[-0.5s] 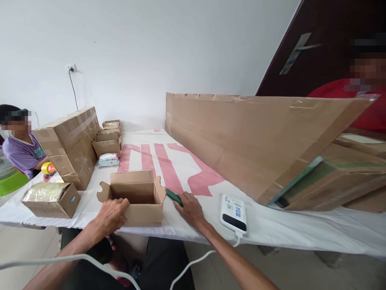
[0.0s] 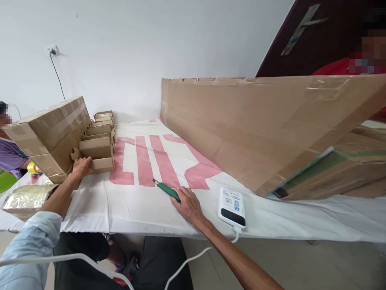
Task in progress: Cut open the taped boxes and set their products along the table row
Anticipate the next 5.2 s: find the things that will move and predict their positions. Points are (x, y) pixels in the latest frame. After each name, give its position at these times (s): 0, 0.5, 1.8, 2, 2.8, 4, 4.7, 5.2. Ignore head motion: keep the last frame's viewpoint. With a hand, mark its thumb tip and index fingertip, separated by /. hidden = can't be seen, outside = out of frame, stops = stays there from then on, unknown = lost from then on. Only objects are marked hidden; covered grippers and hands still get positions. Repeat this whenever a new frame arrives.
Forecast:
empty open cardboard box: (96, 155) (97, 155) (92, 161) stops
green utility knife: (168, 190) (168, 190) (168, 190) (168, 190) (168, 190) (168, 190) (139, 174) (113, 184)
cardboard box with yellowish tape: (29, 201) (29, 201) (52, 208) (56, 210) (113, 205) (113, 204) (116, 205) (116, 207)
right hand: (173, 196)/(172, 194) (172, 196)/(173, 193) (172, 199)/(174, 199) (172, 199)/(174, 198) (172, 198)/(174, 198) (172, 197)/(173, 196) (142, 177)/(146, 182) (114, 186)/(117, 188)

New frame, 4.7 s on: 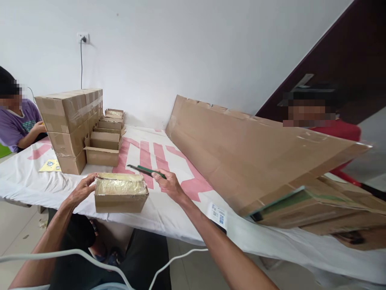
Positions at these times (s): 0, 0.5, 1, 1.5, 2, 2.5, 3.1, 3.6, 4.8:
green utility knife: (148, 171) (123, 173) (116, 174) (125, 170) (135, 171) (147, 168) (170, 155) (161, 190) hidden
left hand: (101, 184)/(106, 179) (103, 188)/(106, 182) (102, 189)/(105, 182) (102, 186)/(104, 180) (102, 187)/(104, 181) (101, 186)/(104, 179) (100, 186)/(104, 179) (104, 190)/(107, 178) (115, 167)/(116, 170)
right hand: (153, 173)/(153, 179) (128, 175)/(129, 178) (120, 174)/(120, 177) (129, 168)/(134, 171) (138, 170)/(145, 174) (152, 170)/(153, 172) (172, 159)/(170, 161) (162, 194)/(160, 187) (131, 166)/(128, 167)

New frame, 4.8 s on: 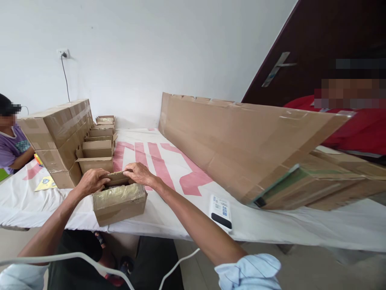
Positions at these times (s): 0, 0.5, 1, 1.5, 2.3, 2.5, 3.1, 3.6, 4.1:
right hand: (124, 173)/(122, 175) (124, 172)/(121, 174) (126, 173)/(123, 171) (128, 172)/(126, 171) (133, 179)/(128, 178) (123, 194)/(118, 193) (123, 196)/(125, 205) (136, 191)/(130, 190) (137, 193)/(132, 193)

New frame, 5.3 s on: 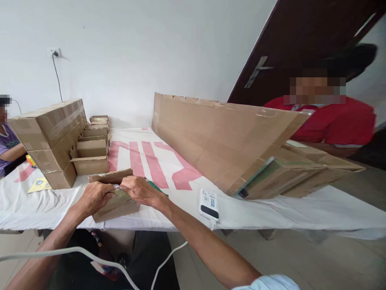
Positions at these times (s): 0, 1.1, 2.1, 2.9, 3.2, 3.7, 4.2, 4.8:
left hand: (110, 193)/(113, 194) (115, 188)/(115, 195) (102, 192)/(101, 198) (97, 198)/(96, 202) (96, 197)/(90, 206) (96, 197)/(93, 206) (97, 195)/(94, 205) (93, 194)/(95, 201)
right hand: (121, 185)/(124, 192) (127, 185)/(130, 192) (119, 186)/(119, 191) (115, 189)/(117, 196) (114, 190)/(115, 196) (106, 194)/(109, 199) (112, 192)/(115, 200) (124, 201)/(124, 205)

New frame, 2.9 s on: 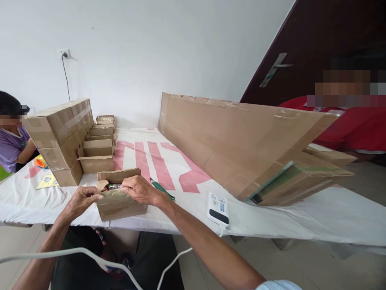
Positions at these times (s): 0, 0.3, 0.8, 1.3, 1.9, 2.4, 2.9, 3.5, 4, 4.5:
red and clear rice cracker bag: (113, 187) (113, 187) (113, 187) (113, 187) (113, 187) (113, 187) (113, 187) (113, 187) (122, 194) (122, 196)
left hand: (104, 196)/(102, 200) (103, 195)/(97, 204) (103, 195)/(99, 204) (103, 194)/(100, 203) (100, 193)/(101, 199) (112, 193)/(109, 195) (107, 195)/(104, 197) (105, 197)/(106, 190) (106, 198)/(105, 192) (106, 201)/(106, 192)
right hand: (121, 189)/(123, 195) (120, 189)/(121, 195) (112, 192)/(115, 198) (118, 191)/(121, 199) (130, 200)/(130, 205) (132, 206)/(130, 210) (139, 192)/(139, 190) (144, 190)/(145, 192) (141, 191)/(139, 193) (139, 189)/(136, 192)

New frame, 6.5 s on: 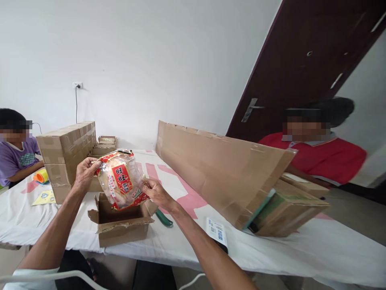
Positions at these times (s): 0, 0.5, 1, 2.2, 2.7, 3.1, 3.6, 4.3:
red and clear rice cracker bag: (121, 179) (121, 169) (119, 168) (119, 148) (124, 120) (129, 153) (116, 181) (105, 183)
left hand: (102, 161)/(98, 162) (112, 182)/(110, 167) (112, 179)/(109, 165) (112, 162)/(108, 146) (114, 144)/(111, 129) (120, 164)/(118, 155) (104, 181)/(105, 181) (97, 177)/(98, 178)
right hand: (137, 184)/(135, 188) (133, 175)/(128, 176) (130, 175)/(127, 179) (130, 158)/(128, 156) (137, 144)/(132, 143) (135, 168)/(134, 172) (148, 188)/(144, 183) (163, 221)/(161, 214)

